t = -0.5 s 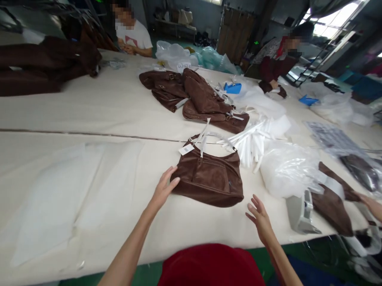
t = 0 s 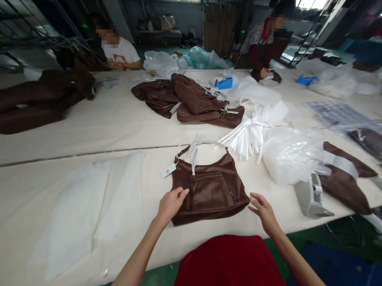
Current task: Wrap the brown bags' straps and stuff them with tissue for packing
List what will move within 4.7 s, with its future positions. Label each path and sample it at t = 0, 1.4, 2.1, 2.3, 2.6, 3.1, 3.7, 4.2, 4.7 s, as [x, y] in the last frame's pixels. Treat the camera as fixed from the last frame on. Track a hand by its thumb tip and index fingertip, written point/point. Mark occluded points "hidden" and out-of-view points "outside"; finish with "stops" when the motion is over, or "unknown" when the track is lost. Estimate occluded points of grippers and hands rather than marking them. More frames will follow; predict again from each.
brown leather shoulder bag: [208, 189] [205, 182] [207, 185] [207, 186] [201, 194] [204, 200] [199, 197] [199, 201] [203, 197]
right hand: [250, 199]/[249, 198] [201, 201]/[199, 195] [236, 193]/[236, 186] [238, 189]/[240, 184] [229, 198]/[231, 185] [234, 200]/[232, 194] [225, 153]/[225, 145] [230, 165]/[230, 164] [233, 177]/[234, 173]

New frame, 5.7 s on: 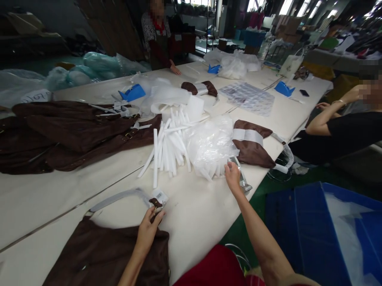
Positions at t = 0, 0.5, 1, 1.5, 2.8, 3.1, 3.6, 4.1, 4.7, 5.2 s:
brown leather shoulder bag: [110, 256] [103, 268] outside outside outside outside outside outside outside outside
small white foam wrapping sheet: hidden hidden [229, 167] [191, 199] [162, 194] [148, 218] [147, 213] [149, 207] [143, 217] [142, 223]
left hand: [163, 211]/[160, 206] [162, 208]/[160, 207] [162, 211]/[161, 208] [155, 222]/[157, 212] [144, 229]/[151, 220] [146, 225]/[154, 219] [135, 224]/[134, 224] [151, 210]/[148, 209] [146, 215]/[144, 215] [140, 218]/[146, 213]
right hand: [227, 165]/[226, 163] [227, 169]/[225, 171] [228, 173]/[228, 173] [196, 189]/[199, 188] [164, 182]/[167, 182] [148, 206]/[152, 211] [145, 211]/[147, 207] [152, 203]/[155, 205] [150, 212]/[152, 218] [148, 215]/[153, 223]

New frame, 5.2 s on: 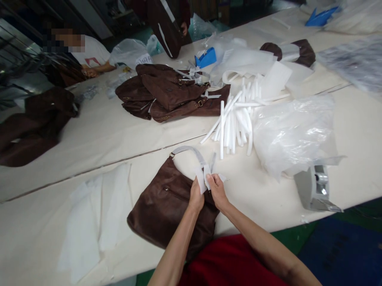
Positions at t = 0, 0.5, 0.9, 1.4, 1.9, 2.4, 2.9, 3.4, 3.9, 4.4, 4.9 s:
brown leather shoulder bag: [169, 205] [169, 203] [170, 205] [171, 203] [183, 195] [189, 193] [187, 196] [177, 204] [174, 204] [174, 201] [178, 204]
small white foam wrapping sheet: [203, 179] [206, 176] [205, 177] [211, 175] [217, 178] [228, 184] [227, 185] [228, 190] [226, 194] stops
left hand: [204, 175]/[206, 173] [207, 173]/[211, 175] [208, 172]/[210, 175] [212, 176]/[215, 180] [222, 179]/[223, 186] [236, 187]/[233, 195] [234, 189]/[230, 196] [229, 196]/[230, 205] [224, 202]/[227, 208] [221, 201]/[225, 208] [223, 201]/[229, 200]
right hand: [209, 175]/[210, 183] [208, 179]/[208, 180] [214, 178]/[209, 181] [212, 181]/[213, 184] [288, 190]/[283, 193] [326, 189]/[323, 193] [336, 212]/[336, 218] [263, 214]/[264, 216] [225, 205]/[233, 207] [227, 207]/[229, 205] [224, 200]/[224, 197]

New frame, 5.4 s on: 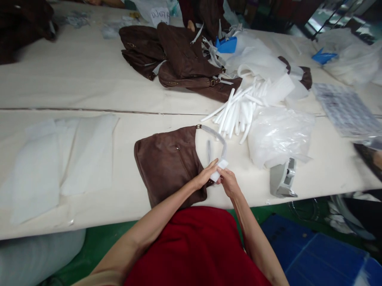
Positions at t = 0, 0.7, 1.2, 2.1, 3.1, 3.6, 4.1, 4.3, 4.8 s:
brown leather shoulder bag: [169, 167] [174, 177] [171, 166] [193, 164] [176, 179] [204, 168] [186, 174] [176, 176] [174, 176]
small white foam wrapping sheet: hidden hidden hidden hidden [209, 169] [207, 145] [207, 150] stops
left hand: [218, 164]/[220, 161] [190, 127]/[190, 125] [194, 129]/[192, 134] [194, 142]/[187, 139] [180, 154]/[181, 153] [202, 147]/[203, 144] unknown
right hand: [220, 169]/[219, 174] [239, 187]/[236, 190] [214, 181]/[215, 168] [274, 161]/[275, 161] [215, 163]/[215, 164] [215, 136]/[213, 140] [213, 152]/[212, 150] [209, 155]/[210, 153] [210, 156]/[210, 155]

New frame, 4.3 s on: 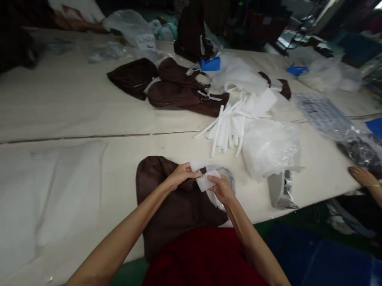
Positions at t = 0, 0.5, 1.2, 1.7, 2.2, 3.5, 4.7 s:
left hand: [201, 176]/[200, 169] [203, 178]/[206, 171] [203, 181]/[208, 173] [208, 176]/[208, 176] [208, 177]/[206, 177] [208, 181]/[207, 182] [208, 180]/[205, 186]
right hand: [209, 177]/[209, 173] [209, 177]/[209, 175] [213, 173]/[210, 173] [216, 174]/[214, 165] [214, 183]/[212, 183] [215, 182]/[214, 178] [214, 179]/[209, 183]

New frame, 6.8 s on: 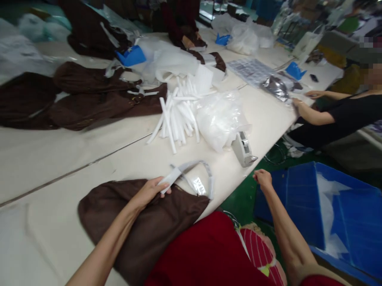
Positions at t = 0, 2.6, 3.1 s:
brown leather shoulder bag: [140, 222] [135, 204] [136, 206]
small white foam wrapping sheet: [169, 179] [85, 154] [90, 171]
left hand: [170, 184]/[169, 189] [75, 149]/[83, 149] [86, 236]/[82, 229]

